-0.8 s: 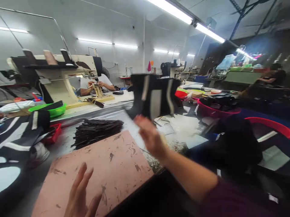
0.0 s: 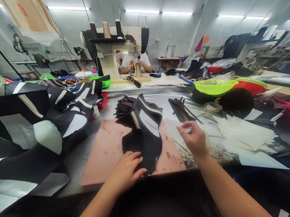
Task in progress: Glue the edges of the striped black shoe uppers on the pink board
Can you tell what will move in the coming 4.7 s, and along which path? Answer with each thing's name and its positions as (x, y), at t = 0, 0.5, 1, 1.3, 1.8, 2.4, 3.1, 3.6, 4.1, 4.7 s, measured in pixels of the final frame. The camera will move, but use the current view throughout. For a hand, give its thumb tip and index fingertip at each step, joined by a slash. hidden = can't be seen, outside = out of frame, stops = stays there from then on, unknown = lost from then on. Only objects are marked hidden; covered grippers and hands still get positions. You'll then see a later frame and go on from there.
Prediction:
glue squeeze bottle with red nozzle: (206, 142) (206, 142) (206, 142) (206, 142) (206, 142) (206, 142) (203, 143) (222, 131) (186, 120) (179, 119)
striped black shoe upper: (145, 133) (144, 131) (143, 132) (143, 130) (144, 130) (144, 130) (137, 137) (133, 143) (120, 143) (119, 143)
white semicircular toe piece: (174, 130) (144, 158) (145, 161) (146, 161) (142, 159) (139, 158) (108, 157) (101, 158) (88, 145) (88, 145)
left hand: (141, 167)/(142, 159) (133, 152)/(132, 148) (134, 154)/(134, 151) (136, 156)/(138, 153) (156, 191)/(151, 158) (156, 161)/(158, 155) (127, 179)/(131, 176) (169, 154)/(163, 137) (157, 164)/(154, 143) (157, 163)/(154, 143)
right hand: (177, 129)/(179, 128) (152, 153)/(151, 148) (152, 156)/(151, 151) (152, 157)/(150, 152) (158, 167)/(149, 150) (165, 178)/(156, 169) (199, 134)/(202, 134) (231, 133)/(217, 125) (182, 120)/(186, 117) (175, 119)/(182, 118)

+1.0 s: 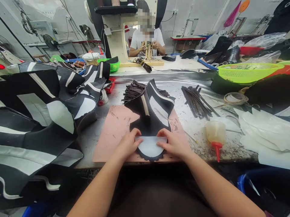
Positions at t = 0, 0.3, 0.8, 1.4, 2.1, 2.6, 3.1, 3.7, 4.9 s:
glue squeeze bottle with red nozzle: (216, 135) (216, 135) (216, 135) (216, 135) (215, 134) (246, 124) (202, 108) (193, 108) (194, 122)
striped black shoe upper: (151, 118) (151, 117) (151, 117) (151, 117) (144, 123) (140, 129) (126, 128) stops
white semicircular toe piece: (150, 146) (152, 146) (148, 144) (145, 143) (116, 139) (108, 139) (96, 126) stops
left hand: (140, 139)/(140, 136) (142, 141)/(144, 138) (159, 173)/(157, 144) (162, 147)/(164, 142) (133, 160)/(137, 158) (177, 142)/(171, 126) (162, 150)/(161, 131) (163, 149)/(161, 130) (165, 150)/(162, 129)
right hand: (158, 142)/(158, 138) (158, 143)/(156, 139) (164, 153)/(156, 137) (170, 164)/(161, 155) (213, 125)/(215, 126) (259, 127)/(239, 117) (197, 109)/(201, 106) (188, 107)/(195, 106) (192, 124)/(195, 120)

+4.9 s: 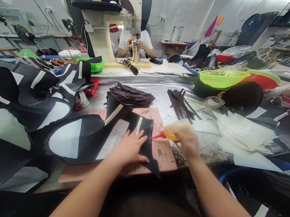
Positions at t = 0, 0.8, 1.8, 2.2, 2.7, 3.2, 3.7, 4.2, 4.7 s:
glue squeeze bottle with red nozzle: (176, 131) (179, 141) (212, 141) (211, 138) (168, 121) (149, 112) (151, 116) (158, 126) (164, 132)
striped black shoe upper: (106, 137) (107, 137) (122, 143) (106, 139) (104, 145) stops
white semicircular toe piece: (66, 140) (67, 139) (118, 103) (114, 105) (120, 110) (114, 114) (115, 113) stops
left hand: (147, 162)/(146, 137) (147, 163)/(147, 138) (91, 158)/(110, 156) (138, 149)/(132, 135) (132, 167)/(132, 133) (134, 168)/(132, 137) stops
right hand: (174, 133)/(178, 128) (177, 145)/(180, 134) (220, 139)/(204, 133) (219, 136)/(201, 126) (166, 122)/(167, 117) (145, 113)/(152, 106) (149, 116)/(153, 111) (157, 128)/(159, 122) (163, 133)/(163, 130)

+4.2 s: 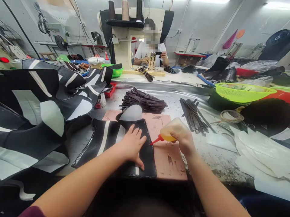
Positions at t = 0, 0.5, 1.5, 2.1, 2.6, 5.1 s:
glue squeeze bottle with red nozzle: (172, 131) (178, 137) (182, 154) (188, 137) (210, 148) (222, 154)
striped black shoe upper: (118, 142) (117, 140) (119, 139) (118, 138) (121, 137) (289, 130)
white semicircular toe piece: (131, 113) (132, 113) (133, 112) (135, 111) (133, 101) hidden
left hand: (144, 169)/(144, 138) (144, 168)/(145, 137) (144, 173)/(146, 137) (144, 165)/(145, 138) (136, 117)/(139, 123) unknown
right hand: (171, 132)/(173, 127) (177, 139)/(176, 135) (182, 155)/(183, 148) (187, 140)/(192, 131) (217, 135)/(220, 137) unknown

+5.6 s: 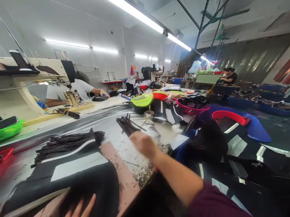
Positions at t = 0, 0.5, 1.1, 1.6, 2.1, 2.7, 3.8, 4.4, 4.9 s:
glue squeeze bottle with red nozzle: (153, 152) (153, 152) (153, 152) (153, 152) (153, 152) (155, 153) (127, 146) (129, 150) (132, 154)
striped black shoe upper: (145, 136) (91, 173) (95, 180) (94, 182) (95, 177) outside outside outside outside
white semicircular toe piece: hidden (147, 135) outside outside outside outside outside outside outside

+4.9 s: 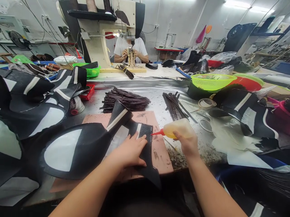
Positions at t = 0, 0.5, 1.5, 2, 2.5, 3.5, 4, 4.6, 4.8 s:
glue squeeze bottle with red nozzle: (176, 130) (175, 140) (181, 150) (177, 138) (177, 148) (214, 144) (192, 135) (153, 113) (153, 113)
striped black shoe upper: (108, 143) (108, 144) (110, 143) (109, 143) (109, 143) (114, 139) (111, 141) (108, 142) (108, 143)
white semicircular toe piece: (63, 151) (63, 151) (64, 150) (64, 150) (65, 150) (118, 104) (128, 111) stops
left hand: (143, 166)/(147, 144) (145, 168)/(147, 144) (145, 168)/(147, 145) (146, 169)/(147, 145) (146, 169)/(147, 144) (123, 141)/(122, 145) (137, 160)/(134, 147) (140, 159)/(135, 136) (140, 160)/(135, 137)
right hand: (174, 132)/(178, 127) (173, 141)/(175, 134) (180, 155)/(179, 138) (175, 143)/(179, 133) (175, 151)/(176, 138) (223, 143)/(210, 135) (195, 135)/(188, 125) (151, 115)/(157, 110) (150, 115)/(156, 110)

